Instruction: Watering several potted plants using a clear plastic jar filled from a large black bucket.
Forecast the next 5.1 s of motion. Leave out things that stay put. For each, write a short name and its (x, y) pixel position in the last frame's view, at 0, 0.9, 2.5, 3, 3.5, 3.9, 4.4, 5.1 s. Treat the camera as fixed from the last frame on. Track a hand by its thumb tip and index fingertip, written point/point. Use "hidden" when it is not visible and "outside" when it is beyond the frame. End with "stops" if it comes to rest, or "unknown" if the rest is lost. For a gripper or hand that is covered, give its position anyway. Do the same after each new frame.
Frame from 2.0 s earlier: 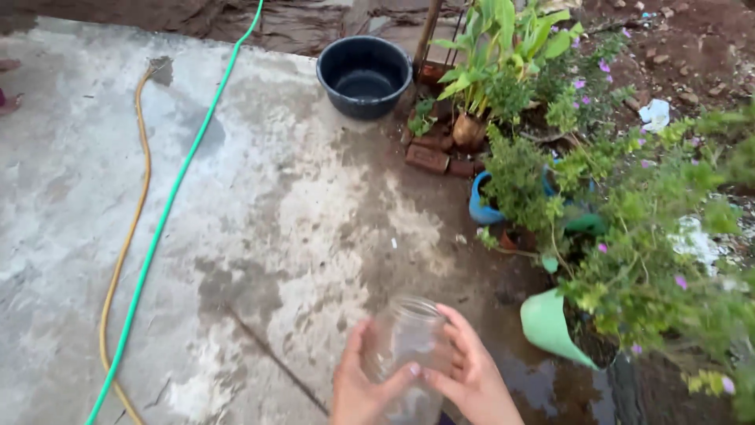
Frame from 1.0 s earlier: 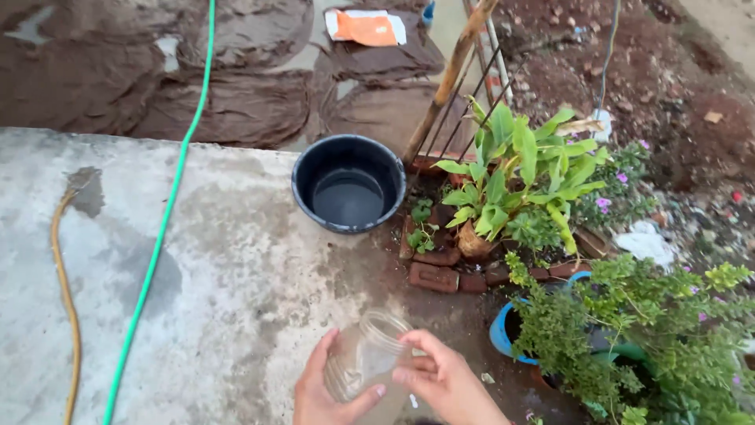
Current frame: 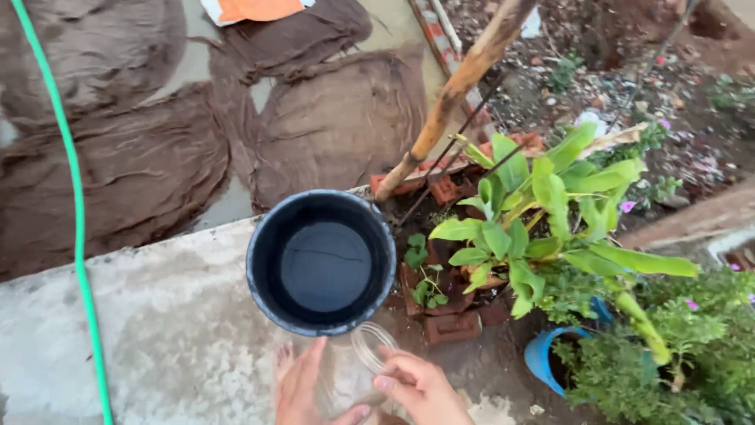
clear plastic jar: (352, 372) (287, 193) (319, 179) (350, 215) (406, 283) (573, 260) outside outside
left hand: (367, 403)/(324, 332) (228, 154)/(217, 130) (245, 163)/(245, 130) unknown
right hand: (385, 380)/(383, 377) (312, 191)/(306, 202) (320, 194)/(324, 192) (340, 257)/(344, 257) (435, 319)/(443, 321) outside outside outside

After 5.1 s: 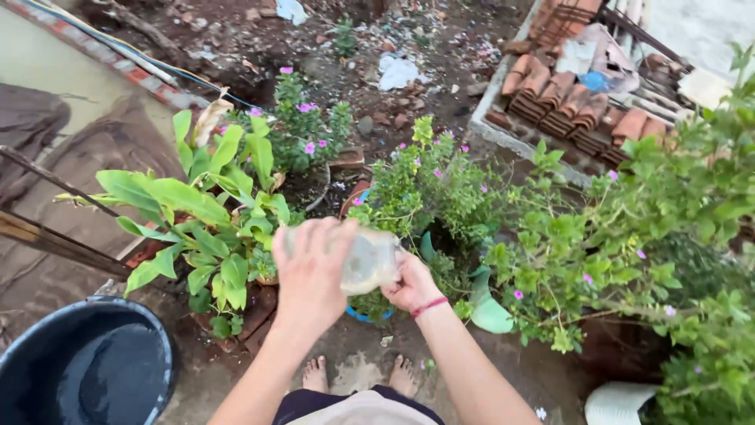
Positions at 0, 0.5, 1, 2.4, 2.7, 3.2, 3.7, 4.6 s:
clear plastic jar: (348, 260) (320, 258) (354, 251) (295, 272) (340, 257) (382, 227) (261, 288) (396, 223)
left hand: (333, 279)/(349, 222) (337, 285)/(278, 229) (358, 280)/(316, 216) (311, 300)/(249, 246) (347, 289)/(301, 228) (378, 248)/(381, 186) (288, 310)/(217, 266) (390, 256)/(382, 186)
right hand: (390, 253)/(387, 247) (423, 186)/(435, 195) (427, 202)/(425, 210) (430, 180)/(442, 185) (427, 195)/(423, 202) (411, 214)/(401, 212) (410, 198)/(418, 201) (433, 211)/(444, 217)

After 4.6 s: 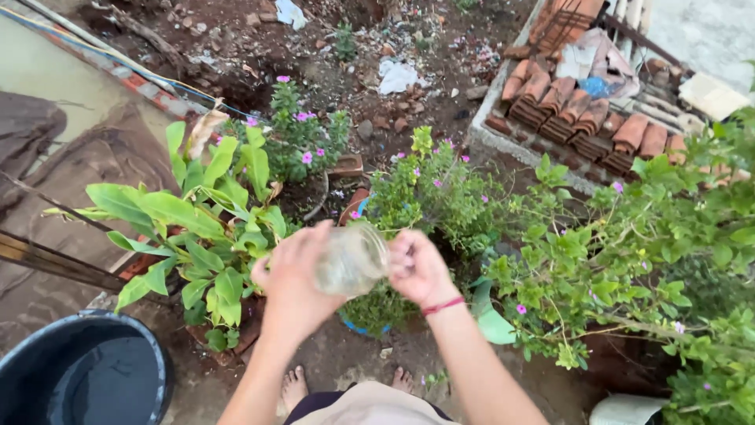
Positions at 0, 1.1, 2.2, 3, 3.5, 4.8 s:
clear plastic jar: (346, 261) (337, 265) (318, 282) (233, 303) (275, 301) (247, 286)
left hand: (339, 295)/(330, 222) (322, 283)/(355, 229) (313, 306)/(315, 248) (255, 335)/(192, 278) (286, 333)/(240, 271) (259, 322)/(215, 261)
right hand: (398, 240)/(409, 248) (379, 247)/(375, 251) (385, 242)/(384, 250) (383, 223)/(396, 229) (392, 230)/(393, 240) (374, 220)/(377, 228)

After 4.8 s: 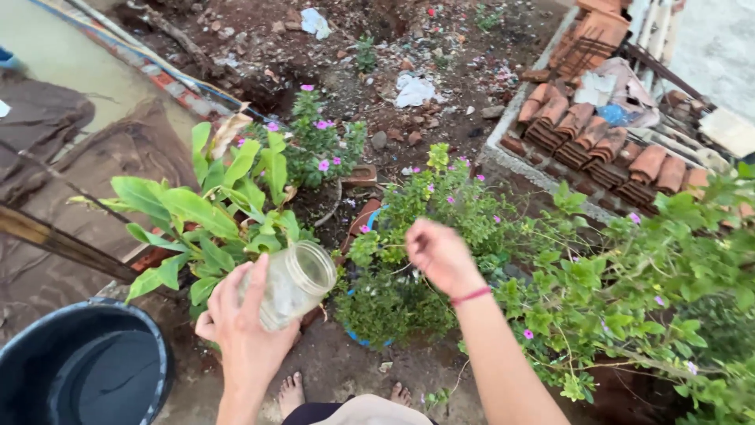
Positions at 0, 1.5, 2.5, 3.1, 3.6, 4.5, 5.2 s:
clear plastic jar: (289, 284) (330, 289) (351, 268) (273, 279) (359, 262) (306, 272) (373, 239)
left hand: (295, 321)/(263, 257) (336, 326)/(311, 256) (353, 289)/(384, 247) (287, 311)/(237, 243) (346, 284)/(387, 243) (322, 305)/(281, 237) (371, 260)/(414, 227)
right hand: (412, 232)/(415, 240) (411, 228)/(420, 235) (400, 253)/(381, 248) (415, 210)/(425, 221) (403, 252)/(384, 248) (409, 241)/(402, 248) (413, 237)/(399, 230)

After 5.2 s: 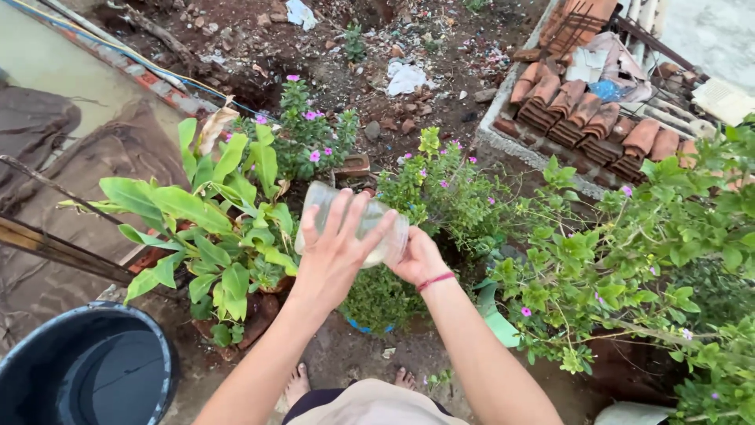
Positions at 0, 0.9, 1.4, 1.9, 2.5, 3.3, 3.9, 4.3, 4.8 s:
clear plastic jar: (352, 227) (280, 260) (301, 253) (358, 228) (347, 200) (261, 239) (402, 233) (437, 199) (344, 200)
left hand: (350, 248)/(393, 213) (293, 294)/(249, 232) (307, 286)/(277, 225) (349, 248)/(387, 208) (343, 229)/(339, 169) (279, 275)/(225, 213) (391, 251)/(430, 212) (457, 237)/(495, 213) (356, 219)/(358, 180)
right hand: (396, 222)/(381, 216) (401, 213)/(412, 218) (412, 223)/(399, 229) (413, 234)/(408, 239) (403, 219)/(413, 224) (385, 195)/(393, 203) (448, 232)/(435, 232) (457, 215)/(440, 212) (474, 215)/(466, 217)

